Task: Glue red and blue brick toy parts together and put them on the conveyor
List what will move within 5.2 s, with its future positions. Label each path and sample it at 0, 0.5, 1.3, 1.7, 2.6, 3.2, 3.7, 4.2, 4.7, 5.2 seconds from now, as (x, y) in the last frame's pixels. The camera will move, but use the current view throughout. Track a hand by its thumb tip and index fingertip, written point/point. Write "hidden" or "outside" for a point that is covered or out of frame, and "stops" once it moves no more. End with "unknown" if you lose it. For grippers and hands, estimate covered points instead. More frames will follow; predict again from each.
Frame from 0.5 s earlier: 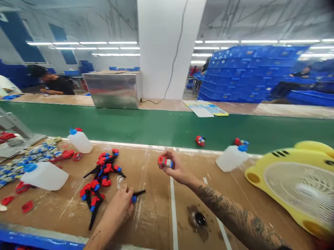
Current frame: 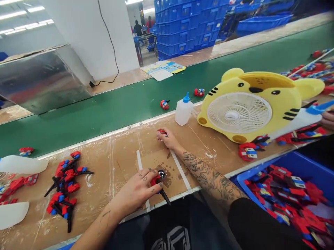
red toy body with blue and white front: (162, 133) (164, 132) (156, 140) (151, 143) (142, 125) (137, 115) stops
red and blue toy arm with black rod: (158, 185) (171, 176) (140, 140) (141, 140) (139, 105) (138, 111) stops
red toy body with blue and white front: (26, 151) (26, 151) (26, 151) (26, 151) (26, 151) (26, 151) (26, 151) (26, 151) (86, 136) (126, 137)
red and blue toy arm with black rod: hidden hidden hidden hidden hidden hidden (63, 213) (85, 207) (74, 206) (73, 203)
left hand: (150, 187)/(163, 185) (160, 183)/(168, 184) (144, 148)/(140, 140) (149, 146)/(146, 140) (143, 115)/(140, 111) (135, 124)/(131, 114) (66, 217)/(65, 208) (87, 211)/(86, 199) (77, 209)/(79, 202) (72, 209)/(75, 196)
right hand: (157, 134)/(158, 132) (159, 137)/(159, 130) (157, 146)/(154, 137) (151, 151)/(150, 138) (154, 140)/(154, 135) (153, 139)/(155, 139) (137, 141)/(141, 140) (72, 150)/(72, 144) (66, 145)/(65, 141) (103, 148)/(104, 140)

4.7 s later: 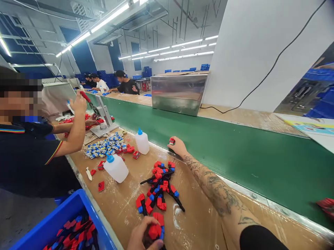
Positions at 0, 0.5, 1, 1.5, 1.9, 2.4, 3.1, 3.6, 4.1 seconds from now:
red toy body with blue and white front: (172, 142) (300, 249) hidden hidden hidden hidden hidden hidden hidden
red and blue toy arm with black rod: (157, 229) (174, 244) outside outside outside hidden outside outside outside
left hand: (162, 244)/(160, 226) outside/(173, 230) outside outside outside unknown
right hand: (170, 146)/(170, 142) (273, 237)/(259, 209) outside outside unknown

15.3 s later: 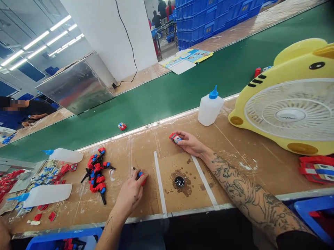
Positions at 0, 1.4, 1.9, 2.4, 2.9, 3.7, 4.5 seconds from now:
red toy body with blue and white front: (176, 138) (179, 135) (177, 137) (176, 137) (171, 139) hidden (156, 115)
red and blue toy arm with black rod: (140, 176) (181, 189) (176, 182) (161, 142) (161, 139) (136, 114) (159, 110)
red toy body with blue and white front: (122, 126) (122, 126) (122, 126) (122, 126) (122, 126) (145, 115) (176, 128)
left hand: (139, 185)/(147, 178) (174, 190)/(185, 192) (168, 182)/(178, 179) (165, 147)/(160, 138) (170, 141)/(166, 137) (140, 119)/(138, 118) (133, 141)/(130, 136)
right hand: (177, 144)/(173, 134) (186, 133)/(179, 131) (184, 139)/(178, 132) (179, 142)/(175, 132) (169, 145)/(167, 135) (149, 119)/(148, 115) (181, 124)/(178, 123)

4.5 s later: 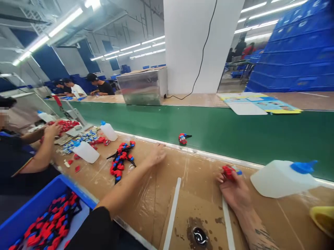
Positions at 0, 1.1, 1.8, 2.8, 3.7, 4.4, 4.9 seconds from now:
red toy body with blue and white front: (230, 173) (220, 175) (224, 174) (223, 175) (214, 173) (205, 151) (200, 140)
red and blue toy arm with black rod: hidden (138, 185) (159, 200) (213, 225) (206, 165) (202, 131) (204, 136)
left hand: (165, 152)/(165, 145) (139, 186)/(140, 175) (150, 201)/(155, 196) (195, 219)/(204, 217) (216, 177)/(207, 162) (198, 141)/(197, 132) (188, 142)/(183, 139)
right hand: (232, 170)/(226, 165) (223, 175)/(220, 165) (223, 174)/(219, 165) (219, 179)/(216, 166) (207, 177)/(209, 166) (208, 172)/(215, 163) (208, 171)/(211, 165)

